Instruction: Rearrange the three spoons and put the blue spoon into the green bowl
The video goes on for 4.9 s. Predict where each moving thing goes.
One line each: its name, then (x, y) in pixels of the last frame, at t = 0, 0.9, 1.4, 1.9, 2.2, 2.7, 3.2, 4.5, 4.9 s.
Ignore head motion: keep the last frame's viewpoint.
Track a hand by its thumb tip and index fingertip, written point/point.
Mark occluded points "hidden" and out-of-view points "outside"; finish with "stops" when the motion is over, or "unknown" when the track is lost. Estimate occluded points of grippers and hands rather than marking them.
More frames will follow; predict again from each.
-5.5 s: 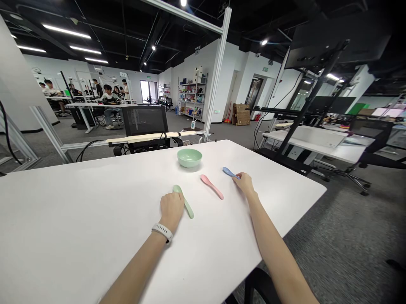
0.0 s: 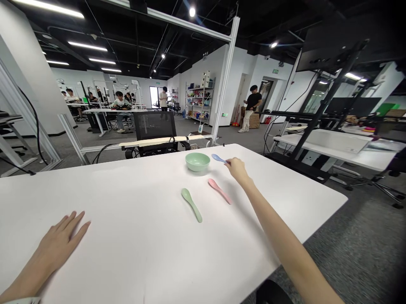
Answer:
blue spoon: (221, 160) (202, 164) (202, 164) (200, 163) (198, 155) (170, 199) (187, 208) (192, 206) (192, 203)
green spoon: (192, 204) (192, 204) (192, 204) (192, 204) (192, 204) (192, 204) (193, 202) (243, 181) (242, 180)
right hand: (226, 164)/(225, 165) (223, 168)/(219, 166) (226, 172)/(222, 170) (200, 162)/(204, 162) (198, 155)/(200, 158) (176, 202)/(178, 210) (195, 200)/(191, 193) (243, 182)/(242, 178) (242, 182)/(243, 179)

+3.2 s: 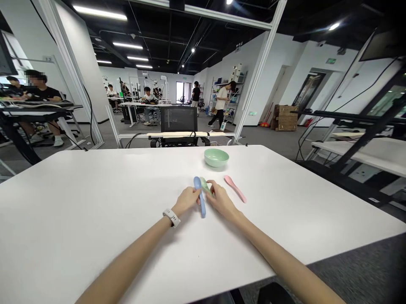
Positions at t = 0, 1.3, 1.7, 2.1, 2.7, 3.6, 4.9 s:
green spoon: (207, 188) (262, 181) stops
right hand: (209, 190)/(206, 184) (262, 184)/(262, 180) (261, 184)/(263, 181) (260, 182)/(262, 182) (262, 182)/(261, 183) (263, 183)/(262, 183) (208, 200)/(203, 191)

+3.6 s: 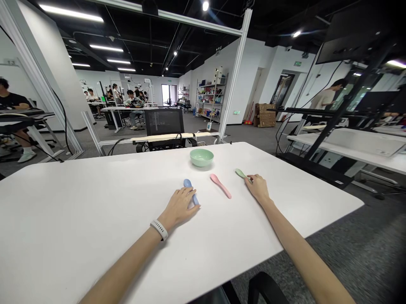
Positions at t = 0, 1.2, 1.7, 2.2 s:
left hand: (199, 206)/(198, 192) (85, 205)/(80, 200) stops
right hand: (246, 178)/(246, 178) (195, 201)/(189, 192) stops

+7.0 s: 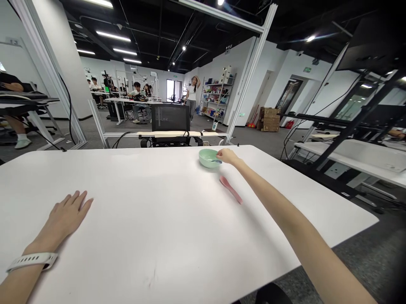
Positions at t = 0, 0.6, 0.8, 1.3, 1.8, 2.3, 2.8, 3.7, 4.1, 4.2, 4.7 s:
blue spoon: (216, 160) (223, 153) (234, 166) (222, 181) (206, 201) (208, 196) stops
green spoon: (261, 184) (261, 184) (261, 184) (261, 184) (261, 184) (254, 178) (224, 179) (237, 189) (234, 189) stops
pink spoon: (230, 189) (230, 189) (230, 189) (230, 189) (228, 185) (256, 178) (230, 185) (249, 181) (249, 181) (248, 181) (251, 180)
right hand: (218, 157)/(217, 157) (225, 154)/(223, 151) (235, 168)/(233, 166) (200, 200)/(193, 196) (231, 186)/(232, 186) (256, 185)/(256, 187) (230, 189)/(233, 192) (247, 180)/(252, 184) (250, 181)/(250, 184) stops

